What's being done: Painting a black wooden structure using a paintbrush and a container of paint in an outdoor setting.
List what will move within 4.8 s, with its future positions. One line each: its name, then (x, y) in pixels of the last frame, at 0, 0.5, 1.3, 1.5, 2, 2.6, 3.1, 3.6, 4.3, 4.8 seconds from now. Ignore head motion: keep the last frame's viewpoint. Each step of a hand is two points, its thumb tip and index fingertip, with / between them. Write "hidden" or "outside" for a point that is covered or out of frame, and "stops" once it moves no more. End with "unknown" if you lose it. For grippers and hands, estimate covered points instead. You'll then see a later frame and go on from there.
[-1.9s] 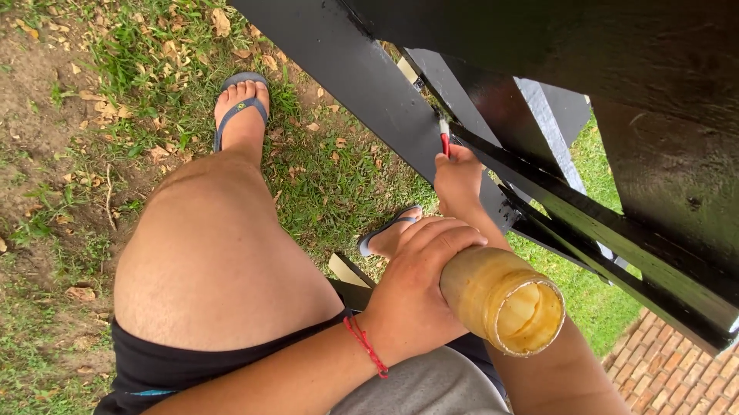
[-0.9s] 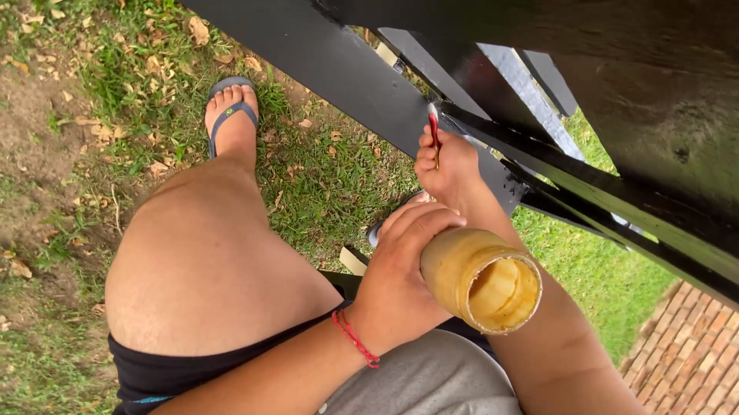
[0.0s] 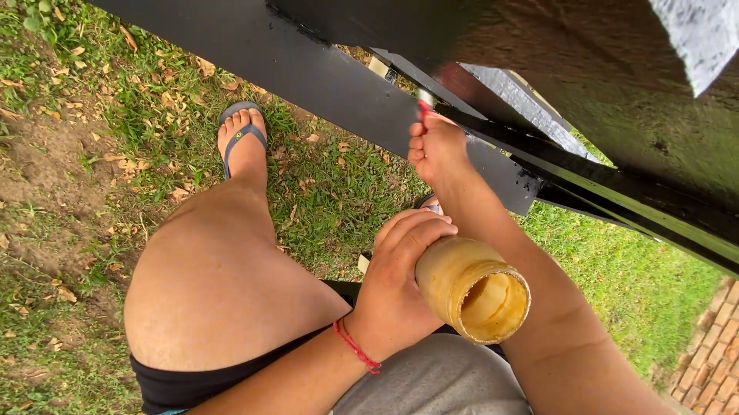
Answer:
glass jar of varnish: (472, 289) (468, 285) (471, 288) (471, 287) (472, 283) (473, 288) (465, 284) (458, 287) (424, 282) (452, 360)
red-handled paintbrush: (426, 111) (435, 120) (432, 129) (435, 123) (441, 137) (438, 112) (404, 93) (379, 71) (491, 288) outside
left hand: (476, 283)/(456, 235) (474, 277)/(452, 229) (476, 284)/(454, 229) (476, 283)/(454, 231) (471, 277)/(452, 231) (451, 278)/(441, 229) (443, 277)/(431, 229) (436, 271)/(422, 228) (443, 298)/(438, 258) (462, 370)/(468, 340)
right hand: (426, 119)/(417, 116) (439, 129)/(431, 119) (432, 144)/(423, 138) (437, 135)/(433, 126) (447, 139)/(429, 135) (441, 117)/(429, 112) (407, 101)/(392, 94) (382, 77)/(363, 67) (501, 307)/(489, 286) outside

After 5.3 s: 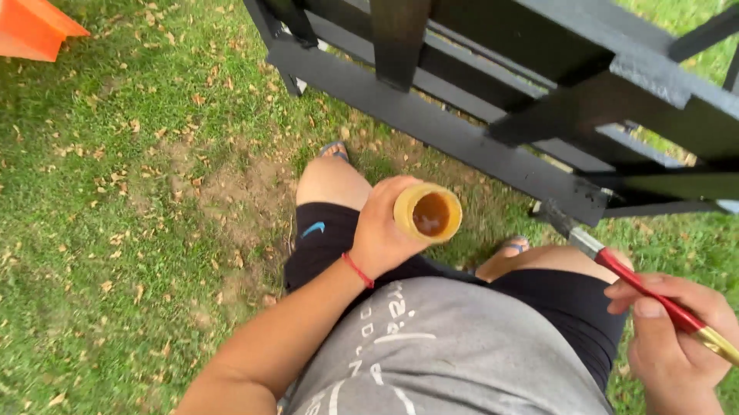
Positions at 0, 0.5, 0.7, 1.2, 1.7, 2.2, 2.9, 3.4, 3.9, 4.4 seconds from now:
glass jar of varnish: (426, 213) (336, 214) (329, 222) (330, 230) (310, 186) (312, 135) (302, 122) stops
red-handled paintbrush: (633, 277) (547, 277) (436, 273) (404, 244) (351, 162) (322, 84) (312, 85) (334, 109) (311, 102) (312, 85)
left hand: (448, 228)/(430, 191) (352, 216)/(318, 176) (338, 214)/(304, 183) (339, 224)/(300, 195) (315, 179)/(278, 155) (317, 131)/(283, 108) (300, 113)/(274, 95) (297, 114)/(274, 96) (298, 115)/(275, 97) (289, 114)/(271, 97)
right hand: (645, 297)/(653, 283) (644, 351)/(595, 306) (492, 321)/(491, 265) (370, 276)/(385, 224) (327, 194)/(340, 149) (298, 100)/(313, 80) (301, 93)/(311, 76) (343, 126)/(323, 123) (311, 112)/(306, 114) (311, 95)/(310, 100)

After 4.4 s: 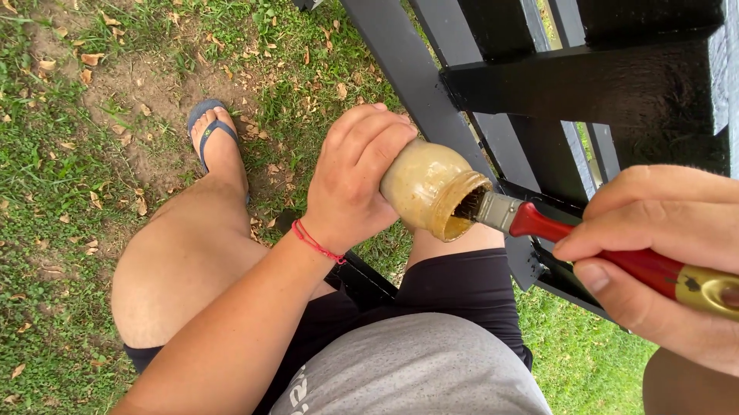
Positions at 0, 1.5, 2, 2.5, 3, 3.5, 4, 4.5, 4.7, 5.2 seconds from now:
glass jar of varnish: (434, 189) (394, 154) (388, 150) (392, 156) (379, 150) (371, 140) stops
red-handled paintbrush: (583, 243) (451, 20) outside (421, 2) (425, 14) (418, 6) (424, 6) (422, 18) (415, 7) (414, 5)
left hand: (412, 157)/(412, 132) (382, 150)/(358, 106) (367, 155)/(349, 105) (366, 181)/(349, 113) (361, 175)/(336, 108) (357, 167)/(328, 106) (355, 169)/(330, 108) stops
right hand: (583, 266)/(556, 250) (459, 31)/(454, 18) outside (421, 4)/(418, 2) (425, 17)/(428, 12) (418, 14)/(415, 12) (421, 10)/(422, 7) (428, 26)/(437, 27) (414, 18)/(418, 13) (414, 9)/(413, 6)

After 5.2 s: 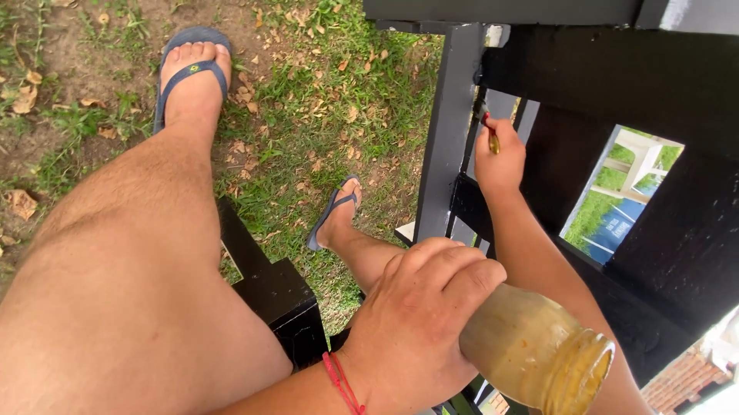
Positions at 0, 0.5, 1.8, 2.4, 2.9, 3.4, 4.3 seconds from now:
glass jar of varnish: (536, 348) (540, 353) (469, 332) (439, 315) (449, 267) (465, 297) (475, 306)
red-handled paintbrush: (488, 127) (472, 169) (468, 209) (462, 179) (571, 313) outside outside
left hand: (473, 336)/(499, 279) (469, 349)/(500, 284) (467, 327)/(474, 278) (439, 314)/(450, 268) (450, 272)/(459, 230) (467, 298)/(480, 250) (477, 296)/(488, 257)
right hand: (488, 131)/(485, 125) (470, 169)/(472, 171) (462, 232)/(464, 213) (458, 189)/(460, 187) (623, 393)/(568, 319) outside outside/(567, 408)

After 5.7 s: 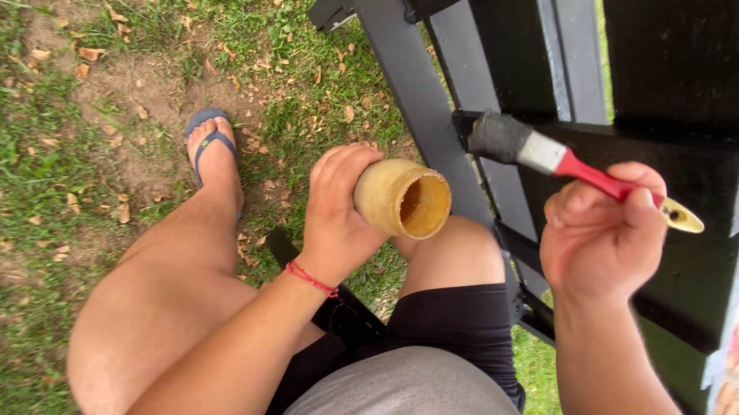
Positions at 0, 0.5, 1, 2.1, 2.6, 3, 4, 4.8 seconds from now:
glass jar of varnish: (402, 199) (429, 231) (444, 254) (453, 258) (452, 258) (447, 256) (449, 256) (439, 247)
red-handled paintbrush: (583, 172) (525, 88) (473, 76) (449, 69) (452, 85) (449, 83) (455, 119) (443, 54)
left hand: (403, 199)/(382, 159) (427, 241)/(406, 192) (426, 253)/(419, 210) (416, 278)/(414, 215) (414, 280)/(412, 220) (406, 276)/(409, 218) (419, 275)/(412, 213) (413, 268)/(402, 207)
right hand: (640, 194)/(619, 176) (544, 96)/(536, 84) (478, 83)/(470, 74) (450, 77)/(454, 72) (451, 89)/(453, 89) (447, 87)/(454, 83) (456, 121)/(464, 121) (442, 63)/(449, 67)

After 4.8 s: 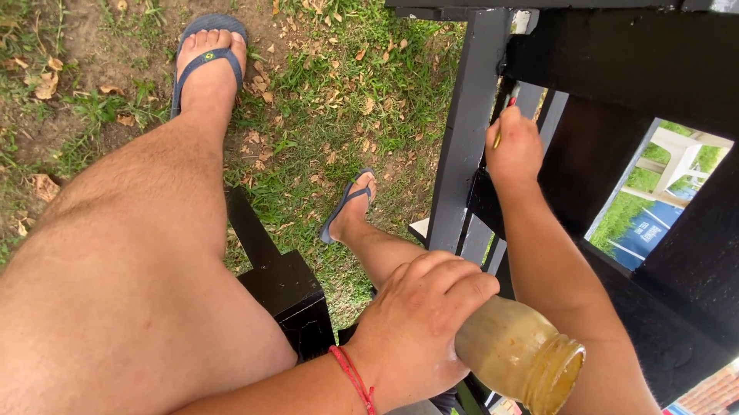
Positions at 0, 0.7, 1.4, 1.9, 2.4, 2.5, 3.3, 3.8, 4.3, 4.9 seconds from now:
glass jar of varnish: (518, 353) (520, 360) (526, 374) (526, 371) (525, 372) (525, 371) (507, 354) (478, 311) (459, 291) (447, 277)
red-handled paintbrush: (506, 116) (506, 127) (466, 174) (447, 164) (440, 146) (448, 146) (487, 183) (479, 213) (504, 142) (490, 49)
left hand: (465, 352)/(492, 292) (459, 354)/(495, 302) (466, 364)/(497, 310) (469, 368)/(498, 310) (473, 367)/(497, 309) (473, 364)/(496, 311) (496, 351)/(503, 301) (476, 327)/(485, 273) (465, 313)/(474, 255) (455, 294)/(465, 242)
right hand: (500, 124)/(505, 131) (505, 138)/(506, 136) (470, 187)/(469, 177) (443, 185)/(452, 185) (436, 175)/(440, 173) (444, 167)/(452, 170) (495, 195)/(496, 189) (475, 224)/(479, 209) (495, 167)/(503, 135) (481, 74)/(480, 62)

